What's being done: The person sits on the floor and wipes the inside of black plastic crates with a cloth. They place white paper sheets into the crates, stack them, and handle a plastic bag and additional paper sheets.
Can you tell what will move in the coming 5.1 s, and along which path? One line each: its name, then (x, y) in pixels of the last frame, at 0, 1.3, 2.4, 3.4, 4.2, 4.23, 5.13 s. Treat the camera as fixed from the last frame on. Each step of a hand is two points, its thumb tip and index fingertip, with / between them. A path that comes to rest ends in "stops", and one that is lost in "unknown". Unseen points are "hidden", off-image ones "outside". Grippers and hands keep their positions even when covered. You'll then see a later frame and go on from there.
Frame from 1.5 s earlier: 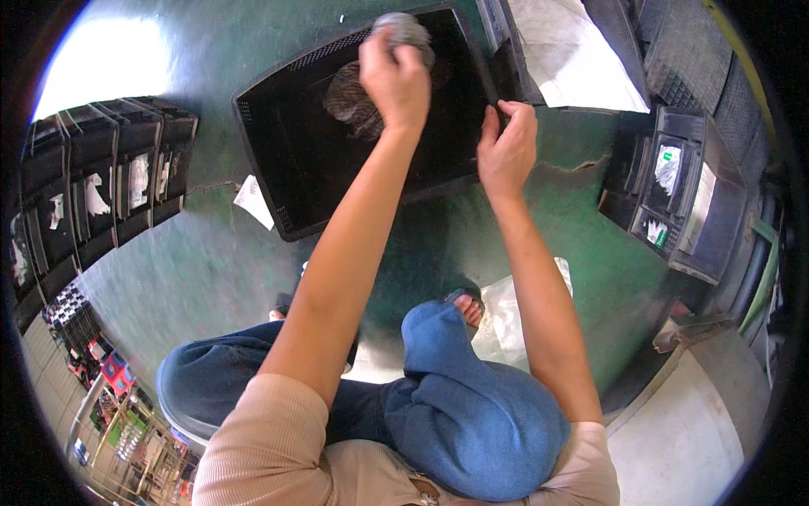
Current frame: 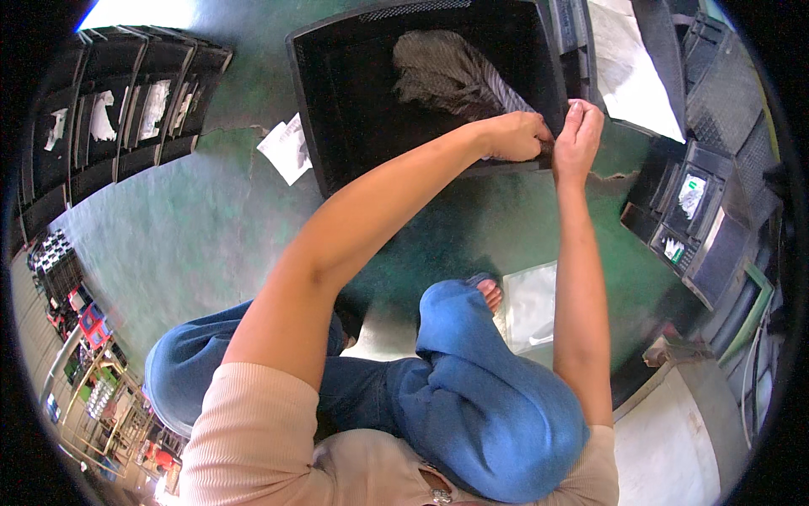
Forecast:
grey checked cloth: (455, 78) (312, 276) (286, 282) (312, 265) stops
black plastic crate: (423, 95) (430, 85) (430, 85) (430, 85) (430, 85) (430, 85) (432, 77)
white paper liner sheet: hidden (603, 85) hidden (632, 122) (435, 87) (435, 84) outside
creased printed paper sheet: (629, 70) (668, 66) (618, 85) stops
left hand: (530, 151)/(539, 145) (257, 293)/(283, 271) (253, 304)/(270, 279) (277, 277)/(299, 257) (279, 276)/(299, 257) (279, 276)/(300, 257) (283, 273)/(308, 254)
right hand: (576, 103)/(574, 104) (640, 82)/(645, 80) (570, 76)/(584, 55) (674, 98)/(641, 72) (401, 116)/(405, 68) (405, 126)/(407, 79) (507, 165)/(500, 140)

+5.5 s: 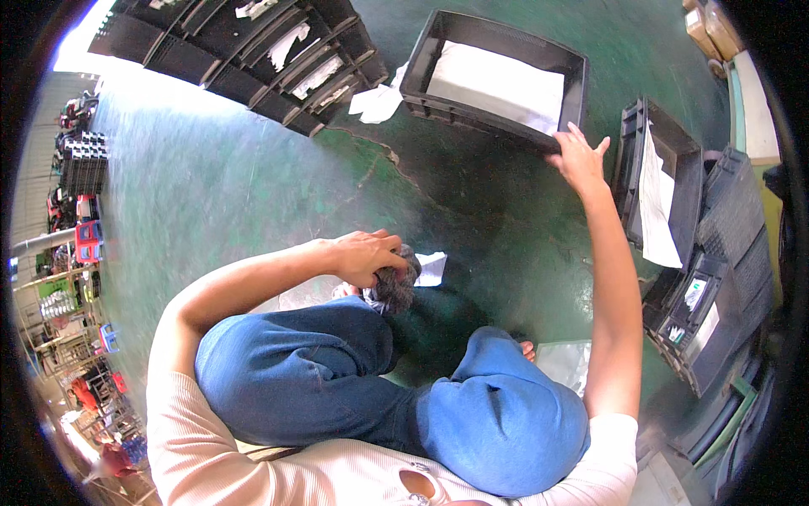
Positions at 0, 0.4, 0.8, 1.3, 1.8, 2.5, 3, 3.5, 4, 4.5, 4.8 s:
grey checked cloth: (394, 281) (380, 270) (407, 239) (395, 236) (392, 254) (438, 275) (429, 274) (420, 268) (404, 296) (403, 290) (405, 288)
black plastic crate: (496, 81) (521, 69) (475, 33) (427, 19) stops
black plastic crate: (699, 319) (699, 319) (699, 319) (699, 319) (699, 319) (706, 318) (702, 320) (736, 323) (539, 119) (528, 208) (524, 210)
crumpled paper scrap: (389, 96) (389, 96) (389, 96) (395, 73) (417, 151) (411, 160) stops
folded white paper scrap: (370, 105) (370, 105) (370, 105) (368, 107) (375, 185) (374, 203) stops
left hand: (371, 280)/(399, 275) (357, 269)/(385, 259) (380, 243)/(410, 233) (373, 242)/(402, 232) (372, 254)/(399, 246) (404, 271)/(433, 272) (393, 272)/(421, 269) (386, 269)/(415, 265) (391, 290)/(421, 290) (390, 285)/(420, 283) (382, 281)/(412, 282)
right hand: (551, 155)/(559, 138) (591, 107)/(598, 104) (495, 73)/(498, 60) (391, 104)/(389, 89) (402, 196)/(394, 173) (687, 275)/(706, 274) (704, 324)/(712, 326) (734, 326)/(744, 332) (571, 278)/(564, 253) (537, 311)/(535, 292) (562, 233)/(567, 225)

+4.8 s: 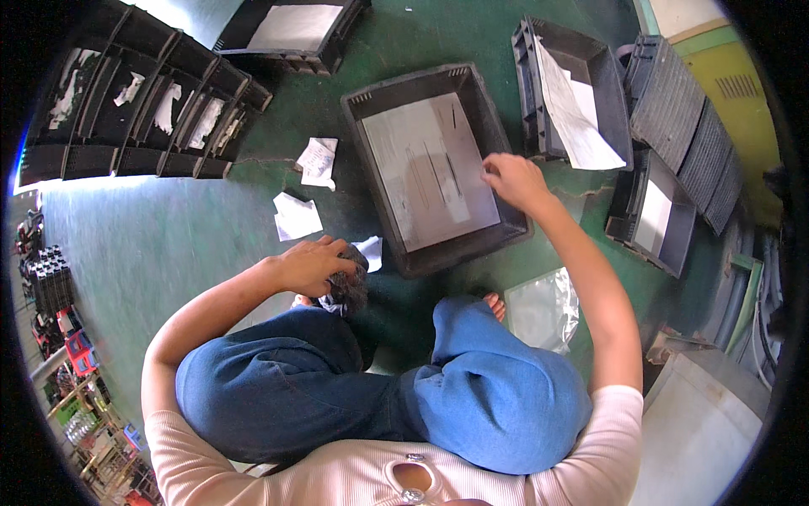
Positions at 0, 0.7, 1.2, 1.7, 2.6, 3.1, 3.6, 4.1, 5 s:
grey checked cloth: (345, 283) (348, 280) (343, 279) (340, 282) (324, 279) (302, 255) (206, 114) (390, 176) (444, 145)
black plastic crate: (434, 168) (434, 168) (434, 168) (438, 164) (416, 162) (435, 145) (428, 153) (434, 177) (429, 174)
white paper liner sheet: (429, 171) (417, 171) (647, 79) (610, 113) stops
left hand: (321, 285)/(350, 276) (323, 286)/(352, 271) (319, 286)/(348, 273) (328, 283)/(356, 271) (329, 269)/(349, 253) (284, 255)/(308, 233) (162, 142)/(173, 106) (378, 146)/(379, 117) (369, 133)/(368, 106)
right hand: (480, 177)/(484, 167) (451, 179)/(462, 163) (659, 82)/(671, 72) (386, 240)/(404, 193) (500, 210)/(479, 209) (524, 191)/(506, 186) (453, 249)/(462, 221) (480, 243)/(479, 228) (436, 156)/(445, 149)

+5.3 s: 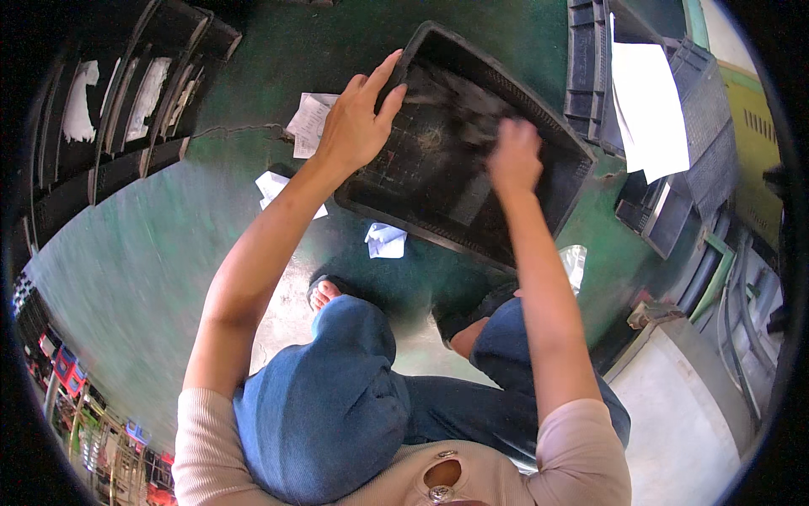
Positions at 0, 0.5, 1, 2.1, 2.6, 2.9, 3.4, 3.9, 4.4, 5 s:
grey checked cloth: (465, 108) (413, 86) (415, 116) (444, 165) (421, 124) (483, 146) (439, 151) (470, 183) (475, 201) (438, 183)
left hand: (401, 91)/(397, 51) (387, 84)/(382, 48) (388, 83)/(383, 48) (387, 81)/(380, 47) (390, 81)/(385, 47) (392, 82)/(387, 46) (390, 81)/(383, 47) (391, 80)/(380, 44) (390, 79)/(384, 42) (394, 75)/(388, 39)
right hand: (494, 147)/(499, 125) (435, 110)/(436, 92) (421, 112)/(429, 87) (425, 162)/(411, 150) (441, 92)/(437, 72) (507, 125)/(521, 122) (378, 165)/(373, 146) (454, 209)/(446, 196) (472, 216)/(467, 206) (411, 239)/(421, 209)

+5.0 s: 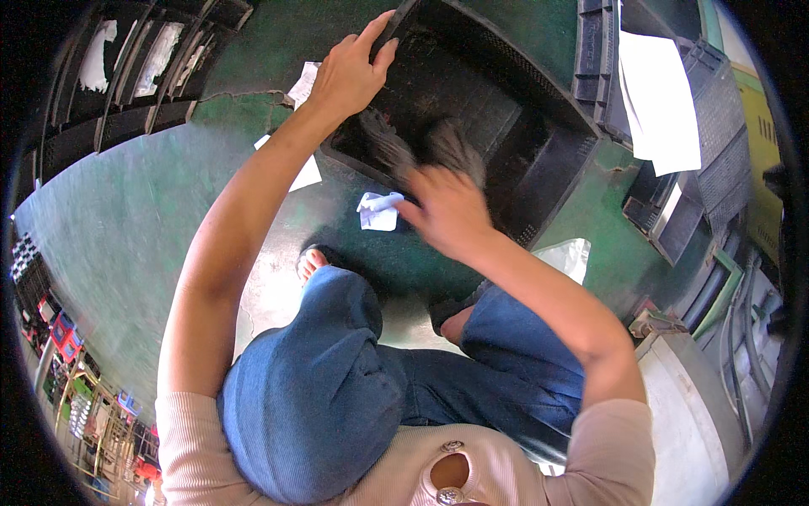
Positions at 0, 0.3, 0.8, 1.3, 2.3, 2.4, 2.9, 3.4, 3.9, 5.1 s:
grey checked cloth: (432, 152) (483, 185) (428, 139) (475, 200) (475, 51) (408, 40) (434, 46) (542, 120) (490, 236) (507, 153)
black plastic crate: (460, 120) (461, 121) (460, 114) (452, 114) (453, 121) (459, 117) (450, 122) (454, 127) (460, 133) (445, 103)
left hand: (393, 44)/(389, 12) (394, 43)/(390, 11) (394, 43)/(391, 11) (388, 39)/(385, 9) (373, 51)/(386, 28) (371, 53)/(387, 36) (392, 47)/(382, 27) (392, 47)/(380, 22) (396, 46)/(381, 24) (347, 57)/(325, 28)
right hand: (401, 207)/(414, 178) (394, 186)/(411, 170) (346, 138)/(352, 129) (471, 242)/(473, 233) outside (375, 30)/(387, 30) (453, 13)/(464, 10) (558, 81)/(566, 83) (510, 239)/(518, 235) (517, 104)/(525, 108)

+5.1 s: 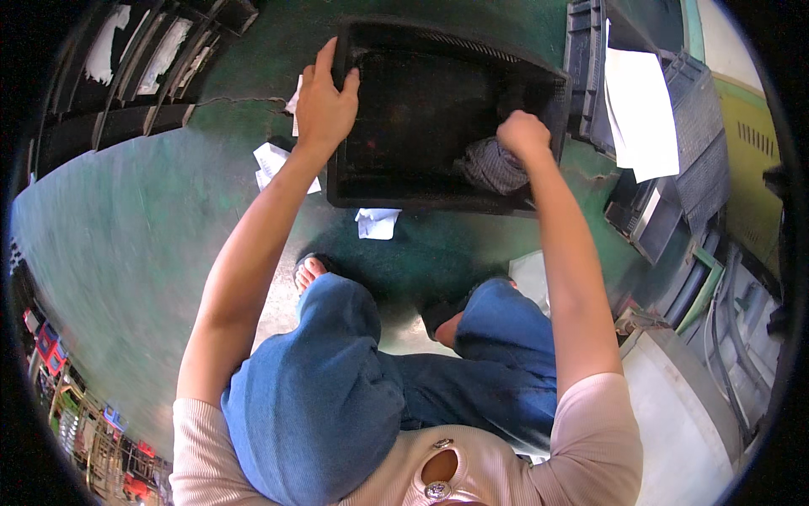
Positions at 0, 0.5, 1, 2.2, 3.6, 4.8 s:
grey checked cloth: (496, 163) (403, 86) (569, 57) (394, 122) (507, 74) (384, 106)
black plastic crate: (445, 116) (435, 109) (410, 96) (486, 85) (513, 81) (514, 54)
left hand: (354, 68)/(333, 38) (343, 88)/(298, 65) outside (615, 73)/outside (617, 74)/outside (654, 41)/outside
right hand: (506, 117)/(513, 121) (387, 45)/(392, 42) (692, 61)/(671, 18) (395, 143)/(379, 108) (457, 68)/(449, 45) (383, 104)/(381, 74)

